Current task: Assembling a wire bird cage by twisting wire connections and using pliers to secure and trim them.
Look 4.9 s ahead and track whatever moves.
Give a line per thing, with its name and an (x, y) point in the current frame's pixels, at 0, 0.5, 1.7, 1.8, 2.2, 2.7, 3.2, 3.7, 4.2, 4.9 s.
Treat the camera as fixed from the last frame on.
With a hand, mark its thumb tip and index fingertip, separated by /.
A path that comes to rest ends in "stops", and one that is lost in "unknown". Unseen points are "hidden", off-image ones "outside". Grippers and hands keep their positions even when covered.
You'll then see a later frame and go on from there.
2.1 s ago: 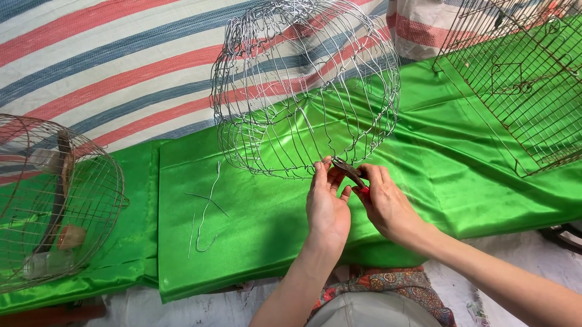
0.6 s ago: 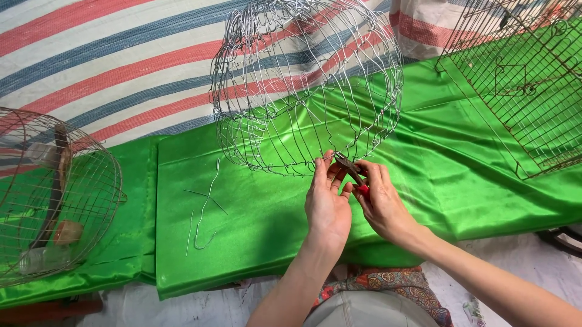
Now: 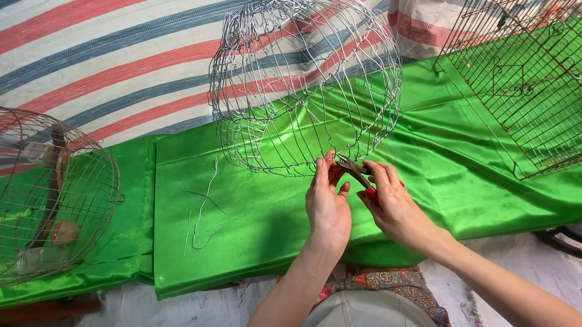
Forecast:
red-handled pliers: (362, 177) (378, 164) (381, 148) (381, 147) (377, 149) (378, 151) (373, 148) (371, 147) (372, 150) (372, 152)
silver wire dome cage: (306, 87) (301, 88) (292, 90) stops
right hand: (359, 194)/(364, 163) (388, 183)/(382, 150) (385, 155)/(385, 139) (391, 153)/(385, 140) (384, 157)/(374, 138) (384, 155)/(376, 138) (377, 153)/(370, 136) (370, 158)/(368, 137) (372, 159)/(365, 132) (373, 159)/(370, 138)

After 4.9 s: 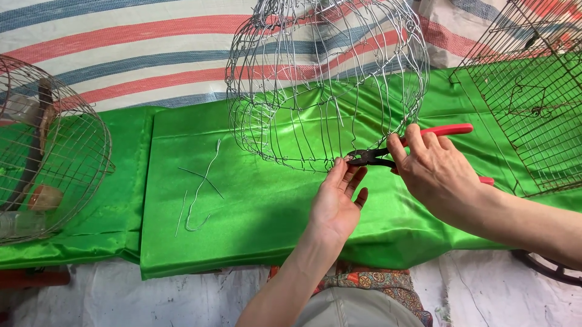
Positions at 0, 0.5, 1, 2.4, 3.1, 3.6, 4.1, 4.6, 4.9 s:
red-handled pliers: (398, 156) (399, 158) (398, 158) (404, 159) (405, 162) (411, 160) (420, 177) (387, 180) (384, 184)
silver wire dome cage: (327, 78) (326, 79) (328, 80) (327, 79) (327, 79) (327, 76) (316, 71) stops
left hand: (341, 160)/(347, 160) (341, 160)/(347, 161) (342, 161)/(348, 163) (345, 160)/(351, 159) (349, 164)/(354, 164) (345, 163)/(352, 164) (319, 155)/(329, 153) (316, 152)/(325, 155) (316, 156)/(326, 160)
right hand: (398, 163)/(398, 141) (400, 165)/(397, 141) (396, 170)/(401, 145) (408, 162)/(408, 139) (412, 160)/(413, 144) (422, 159)/(423, 144) (420, 187)/(420, 170) (389, 195)/(385, 174) (388, 200)/(383, 173)

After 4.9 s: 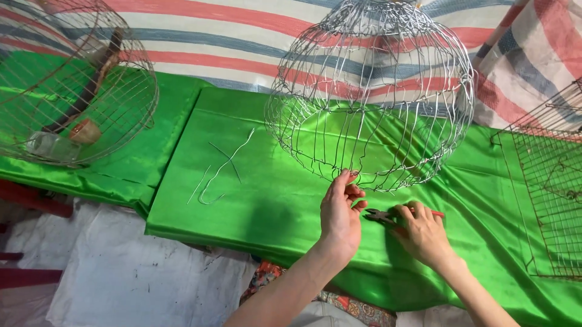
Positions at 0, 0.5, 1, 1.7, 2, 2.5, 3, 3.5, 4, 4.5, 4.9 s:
red-handled pliers: (398, 220) (408, 227) (408, 227) (408, 227) (408, 227) (408, 227) (404, 231) (400, 228) (420, 233) (402, 214) (400, 212)
silver wire dome cage: (372, 97) (373, 102) (375, 98) (376, 97) (376, 94) (376, 91) (376, 93) (373, 90) (374, 91) (380, 89) (382, 88)
left hand: (346, 171)/(354, 177) (350, 176)/(357, 180) (356, 178)/(363, 181) (366, 180)/(364, 179) (372, 177)/(372, 177) (368, 172)/(371, 172) (366, 166)/(370, 166) (365, 163)/(370, 164) (357, 164)/(367, 163) (362, 162)/(372, 165) (368, 162)/(375, 164)
right hand: (396, 237)/(398, 209) (375, 200)/(377, 185) (366, 193)/(371, 182) (373, 186)/(375, 184) (374, 181)/(377, 182) (416, 229)/(420, 214) (405, 245)/(417, 217) (415, 250)/(408, 218) (416, 245)/(409, 238) (372, 217)/(369, 209) (366, 211)/(371, 198)

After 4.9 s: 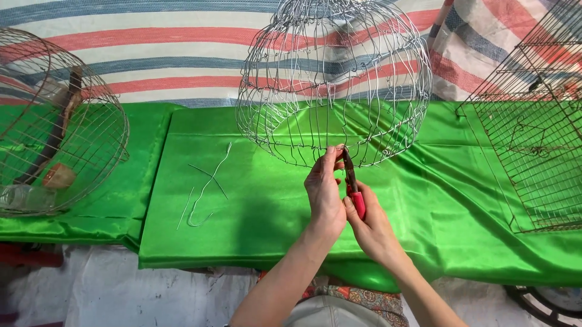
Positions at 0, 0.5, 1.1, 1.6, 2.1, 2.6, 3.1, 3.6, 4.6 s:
red-handled pliers: (354, 187) (366, 191) (375, 194) (356, 185) (357, 182) (364, 182) (361, 182) (361, 186) (354, 181)
silver wire dome cage: (335, 78) (338, 82) (337, 83) (332, 88) (333, 90) (336, 90) (335, 90) (334, 92) (330, 94)
left hand: (336, 150)/(343, 150) (340, 152)/(345, 155) (337, 160)/(345, 160) (333, 165)/(340, 164) (335, 167)/(339, 169) (338, 168)/(340, 172) (338, 171)/(343, 175) (335, 173)/(342, 178) (330, 173)/(341, 175)
right hand: (343, 196)/(347, 183) (349, 199)/(358, 184) (365, 214)/(376, 190) (368, 216)/(379, 185) (362, 209)/(377, 178) (360, 207)/(376, 173) (364, 212)/(370, 173) (369, 217)/(369, 178) (376, 202)/(393, 199)

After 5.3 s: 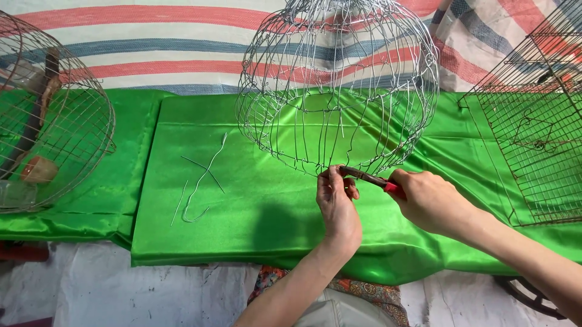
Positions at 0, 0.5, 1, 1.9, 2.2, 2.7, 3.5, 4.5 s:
red-handled pliers: (382, 183) (390, 177) (397, 163) (401, 162) (399, 165) (398, 167) (396, 168) (396, 161)
silver wire dome cage: (337, 85) (338, 84) (335, 83) (338, 82) (340, 82) (340, 81) (340, 79) (342, 73)
left hand: (332, 169)/(343, 173) (342, 173)/(347, 168) (343, 172)/(344, 166) (344, 173)/(346, 165) (343, 173)/(344, 165) (343, 170)/(345, 163) (343, 168)/(343, 164) (344, 165)/(345, 157)
right hand: (394, 192)/(399, 192) (397, 184)/(413, 178) (413, 171)/(419, 144) (406, 174)/(415, 156) (397, 179)/(408, 160) (395, 185)/(409, 171) (389, 186)/(410, 173) (395, 180)/(407, 168)

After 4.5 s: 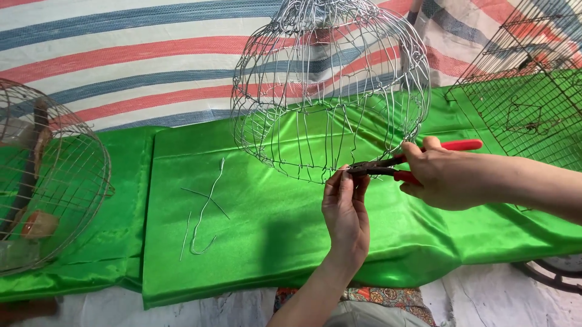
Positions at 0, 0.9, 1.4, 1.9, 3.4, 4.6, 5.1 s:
red-handled pliers: (398, 167) (399, 167) (399, 151) (405, 155) (409, 168) (408, 175) (409, 175)
left hand: (347, 178)/(346, 169) (351, 172)/(351, 161) (348, 168)/(349, 160) (350, 170)/(350, 160) (353, 181)/(361, 174) stops
right hand: (400, 186)/(410, 172) (392, 184)/(417, 176) (399, 169)/(417, 156) (406, 171)/(421, 155) (434, 180)/(432, 153) (405, 186)/(425, 175) (422, 184)/(424, 174)

